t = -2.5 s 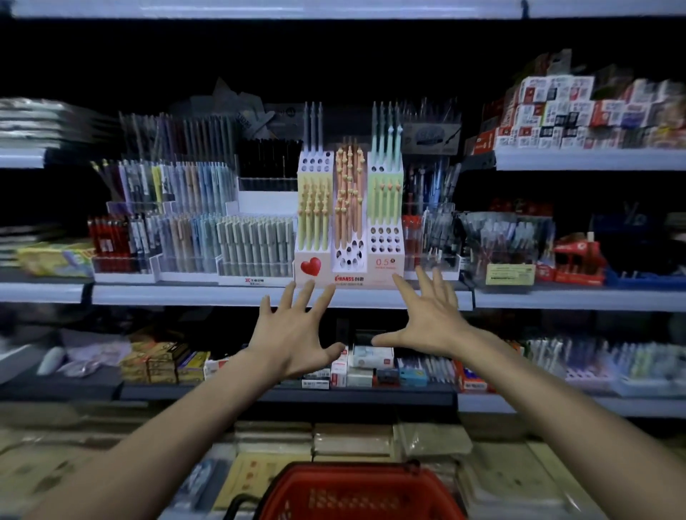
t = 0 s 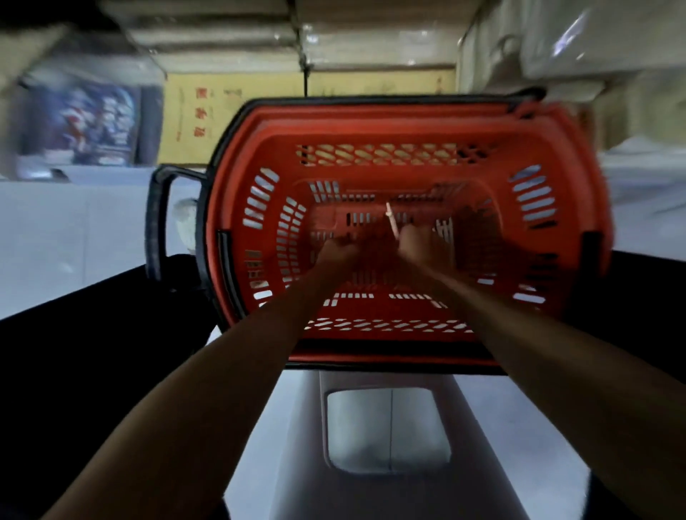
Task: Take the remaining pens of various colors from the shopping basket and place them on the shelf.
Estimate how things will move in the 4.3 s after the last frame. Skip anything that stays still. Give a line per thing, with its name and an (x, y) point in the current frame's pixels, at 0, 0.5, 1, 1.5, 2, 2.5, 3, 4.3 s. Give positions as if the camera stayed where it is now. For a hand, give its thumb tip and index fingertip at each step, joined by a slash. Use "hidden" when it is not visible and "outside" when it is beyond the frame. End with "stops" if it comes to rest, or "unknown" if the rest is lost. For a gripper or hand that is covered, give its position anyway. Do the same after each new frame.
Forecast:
pink pen: (394, 225) (424, 283) (404, 375) (397, 405) (534, 457) hidden hidden hidden
left hand: (366, 246)/(363, 238) (371, 292)/(389, 284) (424, 416)/(433, 371) (404, 428)/(412, 382) outside/(474, 429) unknown
right hand: (400, 243)/(402, 245) (421, 290)/(420, 309) (414, 375)/(387, 398) (426, 440)/(445, 401) unknown

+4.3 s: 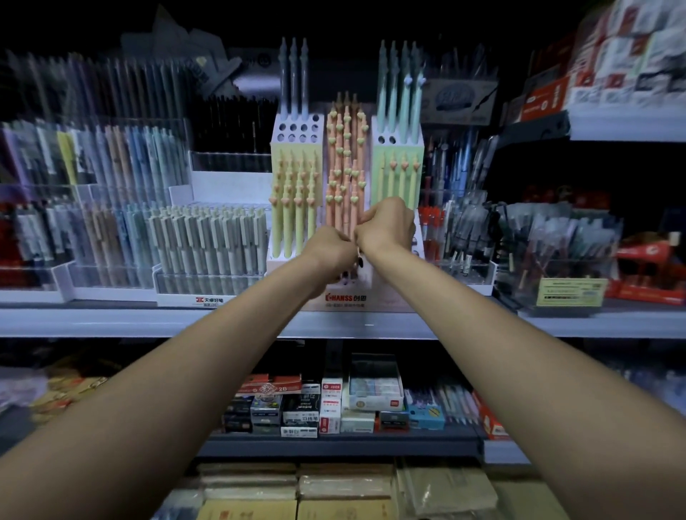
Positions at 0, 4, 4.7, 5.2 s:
left hand: (338, 261)/(354, 265) outside outside outside
right hand: (376, 237)/(367, 234) outside outside outside

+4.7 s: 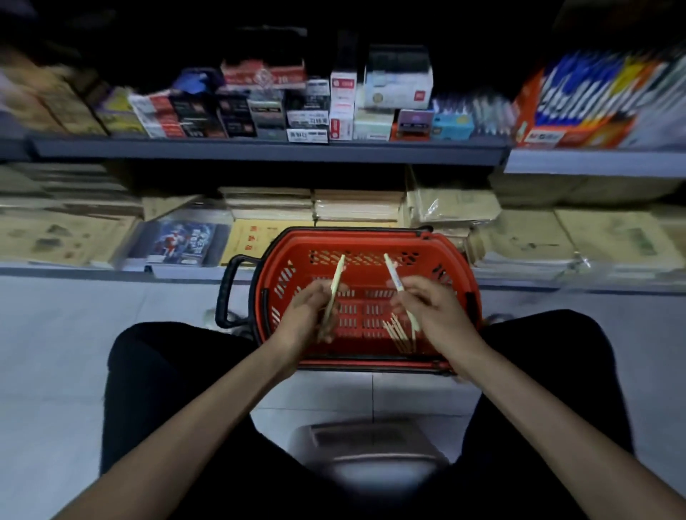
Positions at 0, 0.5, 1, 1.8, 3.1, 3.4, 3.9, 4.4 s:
light green pen: (333, 292) (342, 305) (355, 301) (400, 237) outside outside outside outside
light green pen: (402, 292) (414, 310) (401, 310) (467, 235) outside outside outside outside
left hand: (329, 288)/(347, 293) (343, 313)/(344, 303) (344, 307)/(361, 319) (397, 247)/(394, 245) outside outside outside outside
right hand: (399, 295)/(388, 289) (406, 321)/(414, 315) (406, 297)/(384, 312) (404, 232)/(410, 222) outside outside outside outside

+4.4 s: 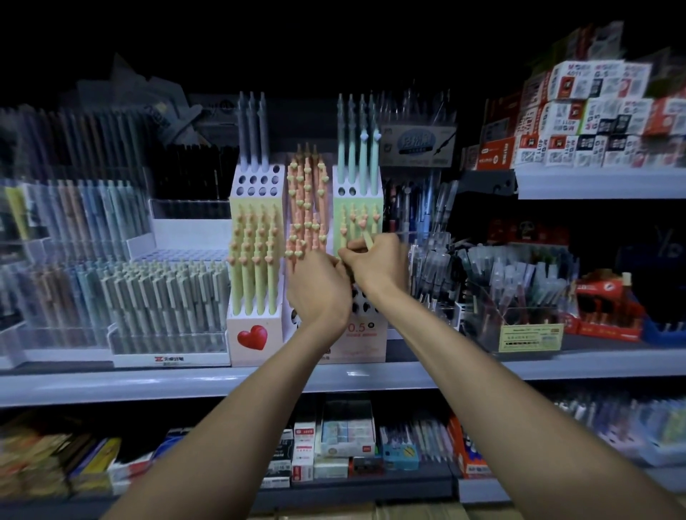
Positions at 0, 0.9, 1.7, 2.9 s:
light green pen: (369, 240) (408, 285) (383, 305) (354, 245)
left hand: (329, 269)/(340, 283) (373, 312)/(378, 314) (379, 317)/(380, 314) (347, 258)/(349, 270)
right hand: (343, 250)/(348, 251) (397, 287)/(394, 290) (380, 302)/(389, 293) (353, 247)/(358, 242)

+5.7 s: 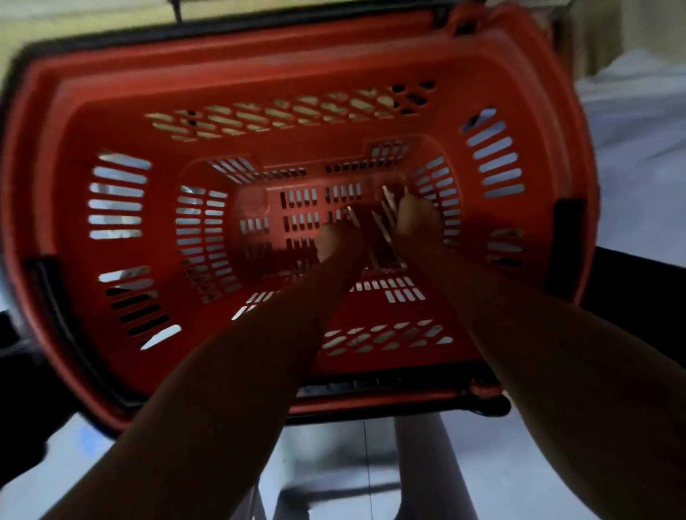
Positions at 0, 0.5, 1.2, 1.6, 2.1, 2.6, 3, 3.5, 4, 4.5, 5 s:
light green pen: (362, 236) (290, 216) hidden hidden hidden hidden hidden hidden hidden hidden hidden
light green pen: (394, 210) (389, 169) hidden hidden hidden hidden hidden hidden hidden hidden hidden
left hand: (358, 215)/(353, 224) (309, 187)/(300, 198) unknown
right hand: (398, 199)/(410, 205) (391, 196)/(397, 188) unknown

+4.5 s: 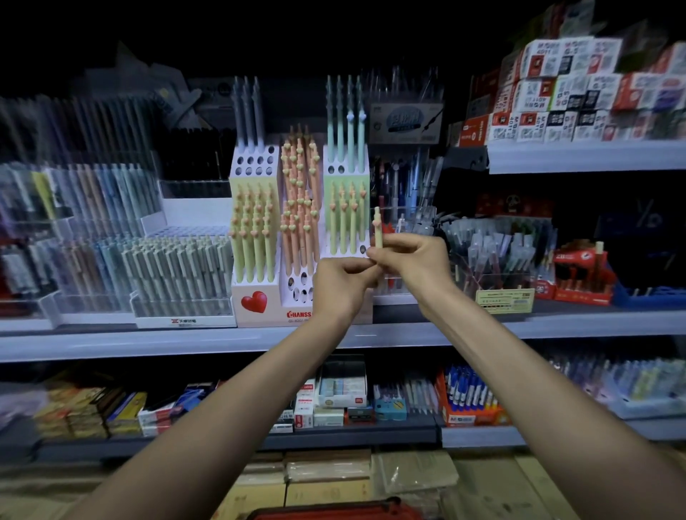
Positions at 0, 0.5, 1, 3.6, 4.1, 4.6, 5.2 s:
light green pen: (378, 247) (369, 200) (361, 218) hidden hidden hidden (354, 252)
light green pen: hidden hidden hidden outside outside outside (287, 476)
light green pen: hidden hidden hidden outside outside outside (316, 457)
light green pen: hidden hidden hidden outside outside outside (370, 434)
left hand: (380, 268)/(383, 274) (369, 212)/(369, 219) (355, 243)/(353, 252) outside outside outside (314, 459)/(320, 466)
right hand: (368, 253)/(376, 241) (373, 200)/(370, 196) (371, 229)/(371, 236) outside outside outside (365, 439)/(352, 416)

